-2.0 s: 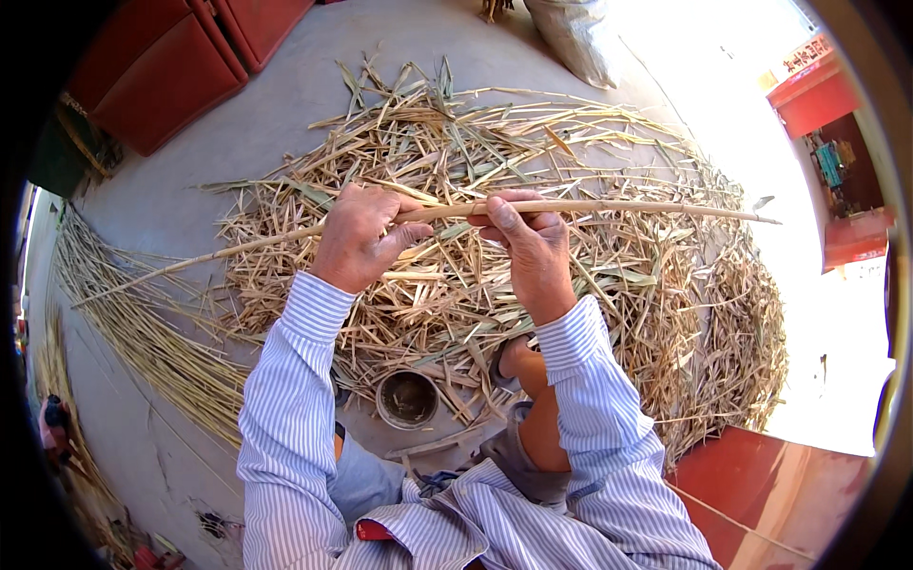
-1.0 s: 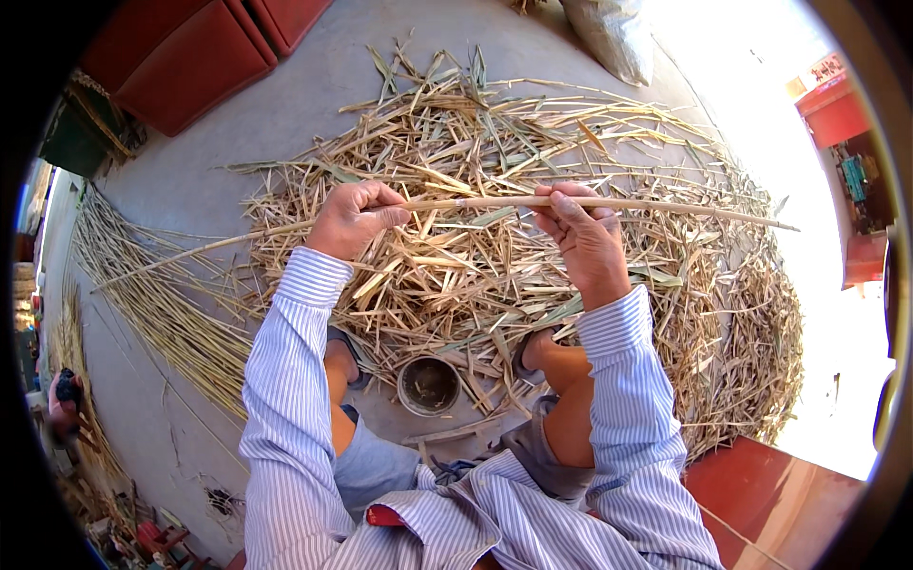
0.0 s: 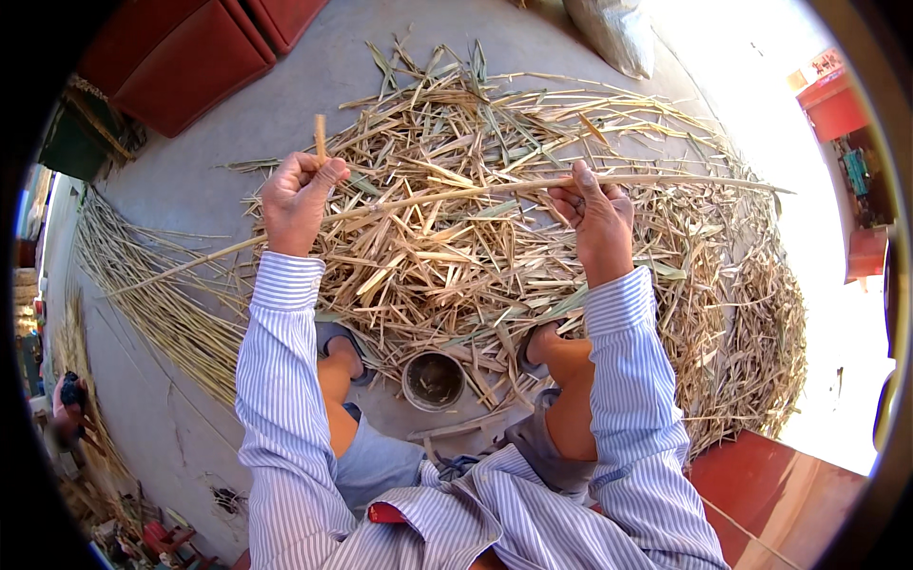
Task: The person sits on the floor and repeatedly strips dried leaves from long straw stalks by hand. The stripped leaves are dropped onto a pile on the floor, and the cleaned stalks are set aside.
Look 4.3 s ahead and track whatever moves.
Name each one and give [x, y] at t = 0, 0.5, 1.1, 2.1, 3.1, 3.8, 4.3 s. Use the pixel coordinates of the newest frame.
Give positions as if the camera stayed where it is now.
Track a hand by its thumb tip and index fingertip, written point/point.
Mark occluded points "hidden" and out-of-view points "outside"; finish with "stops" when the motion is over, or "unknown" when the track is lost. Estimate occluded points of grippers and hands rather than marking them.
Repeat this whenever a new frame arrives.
long dried reed stalk: [442, 197] [447, 176] [458, 196] [430, 192] [436, 184] [439, 198] [436, 191]
left hand: [351, 165]/[344, 165] [334, 194]/[323, 190] [468, 203]/[456, 188] [416, 199]/[410, 192] [384, 194]/[371, 192] [322, 114]/[321, 123] [434, 199]/[429, 191]
right hand: [584, 164]/[574, 175] [614, 167]/[603, 174] [537, 172]/[520, 181] [567, 162]/[554, 175] [602, 168]/[584, 170] [580, 178]/[571, 179] [590, 169]/[576, 170]

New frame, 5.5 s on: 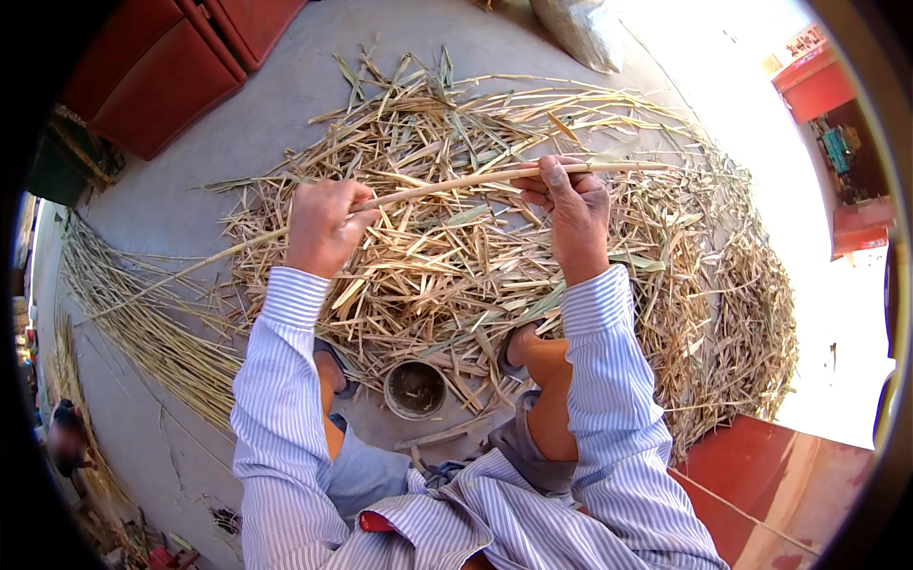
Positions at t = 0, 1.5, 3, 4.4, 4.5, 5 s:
long dried reed stalk: [385, 199] [376, 201] [366, 226] [354, 209] [350, 213] [337, 221]
left hand: [375, 211]/[365, 196] [397, 205]/[387, 198] [454, 210]/[444, 203] [391, 206]/[385, 199] [395, 206]/[391, 200] [445, 210]/[430, 188]
right hand: [552, 158]/[541, 159] [572, 155]/[566, 161] [523, 170]/[503, 176] [559, 157]/[542, 164] [557, 157]/[541, 164] [525, 163]/[497, 178]

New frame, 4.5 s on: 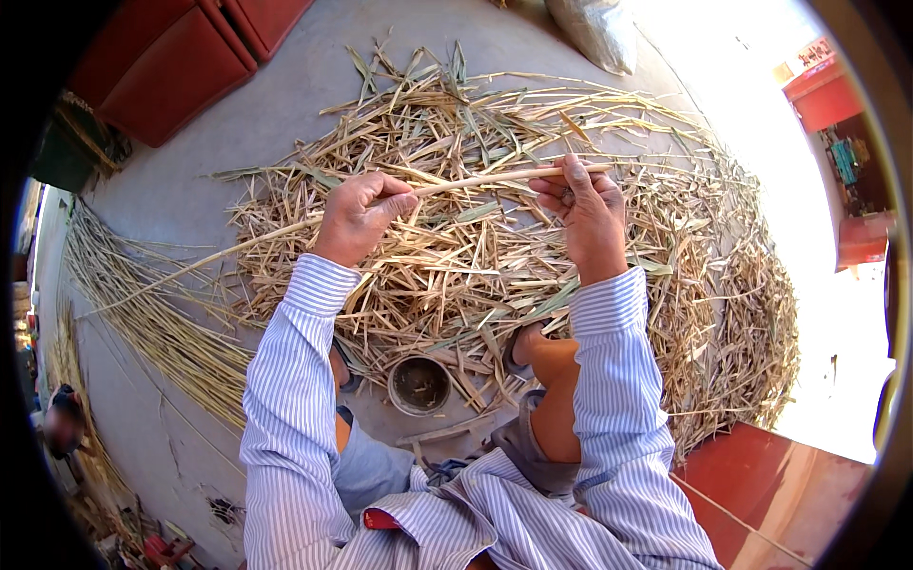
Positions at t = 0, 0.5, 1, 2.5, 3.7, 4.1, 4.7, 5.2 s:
long dried reed stalk: [364, 205] [351, 212] [353, 223] [380, 211] [287, 237] [257, 213] [235, 258] [192, 319]
left hand: [411, 199]/[405, 194] [461, 206]/[447, 182] [464, 186]/[451, 181] [418, 209]/[409, 203] [354, 224]/[350, 228] [297, 218]/[297, 214] [265, 255]/[265, 253] [228, 304]/[225, 302]
right hand: [576, 157]/[559, 164] [544, 161]/[515, 175] [530, 171]/[513, 194] [484, 187]/[495, 184] [510, 200]/[507, 201] [560, 243]/[559, 244] [482, 312]/[487, 312] [521, 386]/[527, 378]

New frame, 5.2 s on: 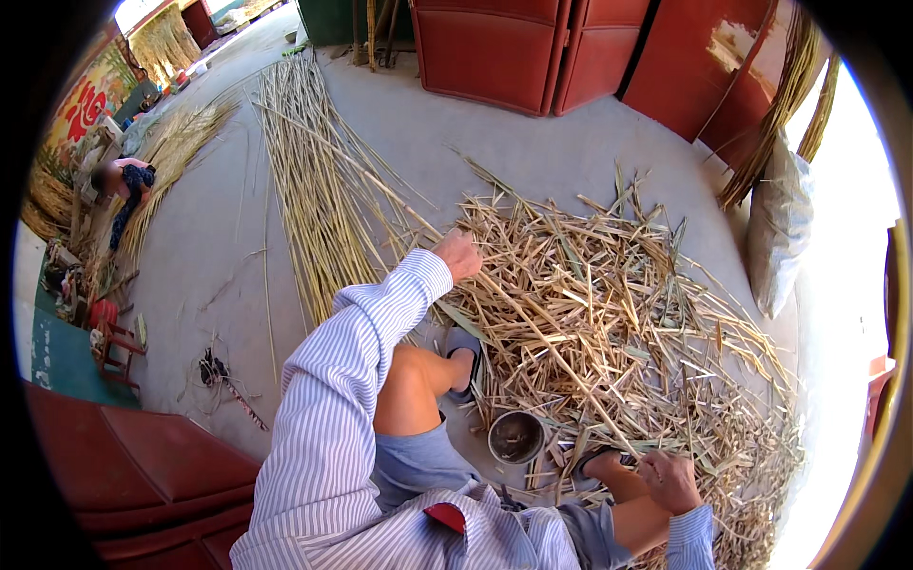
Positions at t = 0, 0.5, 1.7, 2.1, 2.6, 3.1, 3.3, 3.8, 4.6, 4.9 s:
long leafy reed stalk: hidden hidden hidden hidden hidden hidden [696, 363] [723, 379] [789, 368] [742, 378]
left hand: [463, 263]/[461, 260] [477, 261]/[472, 253] [521, 365]/[517, 353] [544, 371]/[546, 358] [561, 358]/[569, 343] [573, 353]/[573, 340] [576, 352]/[571, 342] [566, 361]/[564, 349] [619, 353]/[633, 337] [650, 327]/[669, 305]
right hand: [645, 466]/[647, 464] [622, 499]/[625, 498] [554, 394]/[558, 392] [605, 360]/[612, 360] [656, 343]/[660, 342] [665, 340]/[665, 345] [659, 336]/[657, 350] [681, 358]/[678, 356] [782, 341]/[778, 338] [726, 351]/[723, 348]

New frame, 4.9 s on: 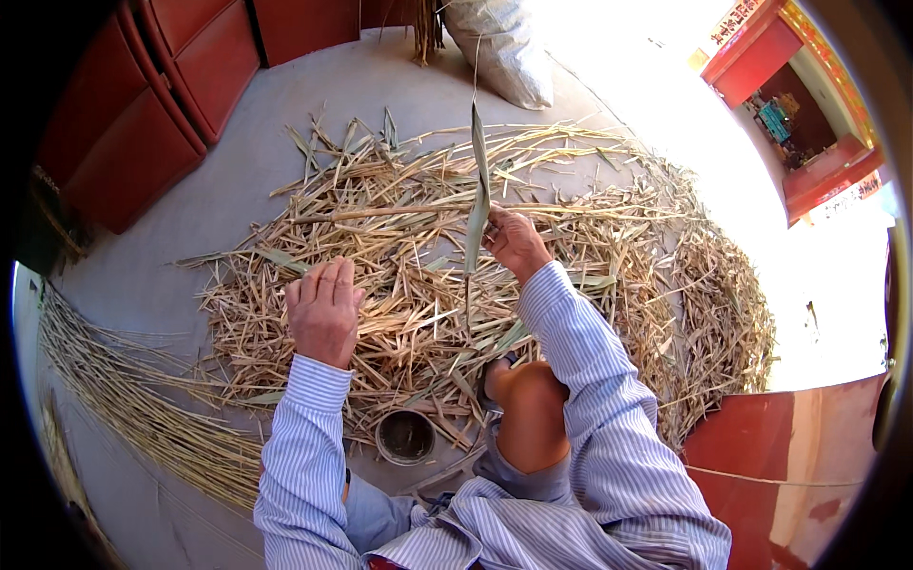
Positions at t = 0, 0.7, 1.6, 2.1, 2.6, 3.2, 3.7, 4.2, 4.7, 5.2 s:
long leafy reed stalk: [535, 209] [528, 252] [395, 252] [429, 257] [397, 265] [424, 254] [440, 259] [440, 247] [424, 234] [400, 268]
left hand: [359, 294]/[348, 262] [406, 289]/[400, 285] [330, 279]/[320, 267] [296, 251]/[286, 248] [354, 280]/[351, 282] [370, 282]/[359, 278] [351, 289]/[343, 287] [370, 286]/[356, 267] [283, 296]/[272, 288] [382, 281]/[372, 276]
right hand: [490, 204]/[484, 205] [479, 254]/[473, 260] [471, 218]/[467, 228] [463, 230]/[459, 242] [460, 231]/[459, 241] [469, 229]/[462, 233] [453, 249]/[446, 245] [428, 246]/[422, 245] [498, 211]/[487, 215] [423, 245]/[416, 260]

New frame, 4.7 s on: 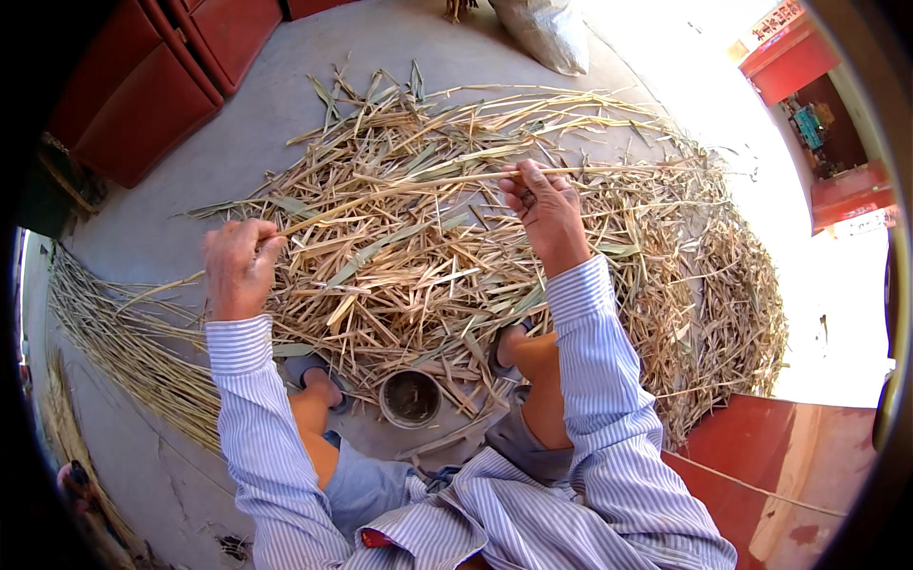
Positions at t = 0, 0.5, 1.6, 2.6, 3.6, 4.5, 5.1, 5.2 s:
long leafy reed stalk: [449, 180] [420, 214] [423, 194] [410, 209] [419, 210] [411, 227] [413, 212] [411, 209]
broad dried brown leaf: hidden hidden hidden [609, 134] [566, 130] [446, 152] [360, 153] [408, 193]
left hand: [289, 241]/[277, 231] [399, 228]/[388, 221] [290, 235]/[278, 228] [369, 235]/[352, 221] [361, 207]/[343, 192] [392, 238]/[384, 234] [324, 213]/[299, 198] [371, 235]/[354, 218]
right hand: [532, 164]/[520, 167] [448, 191]/[438, 209] [516, 165]/[503, 175] [461, 186]/[447, 185] [451, 188]/[440, 194] [440, 206]/[430, 207] [476, 189]/[468, 187] [476, 185]/[469, 184]

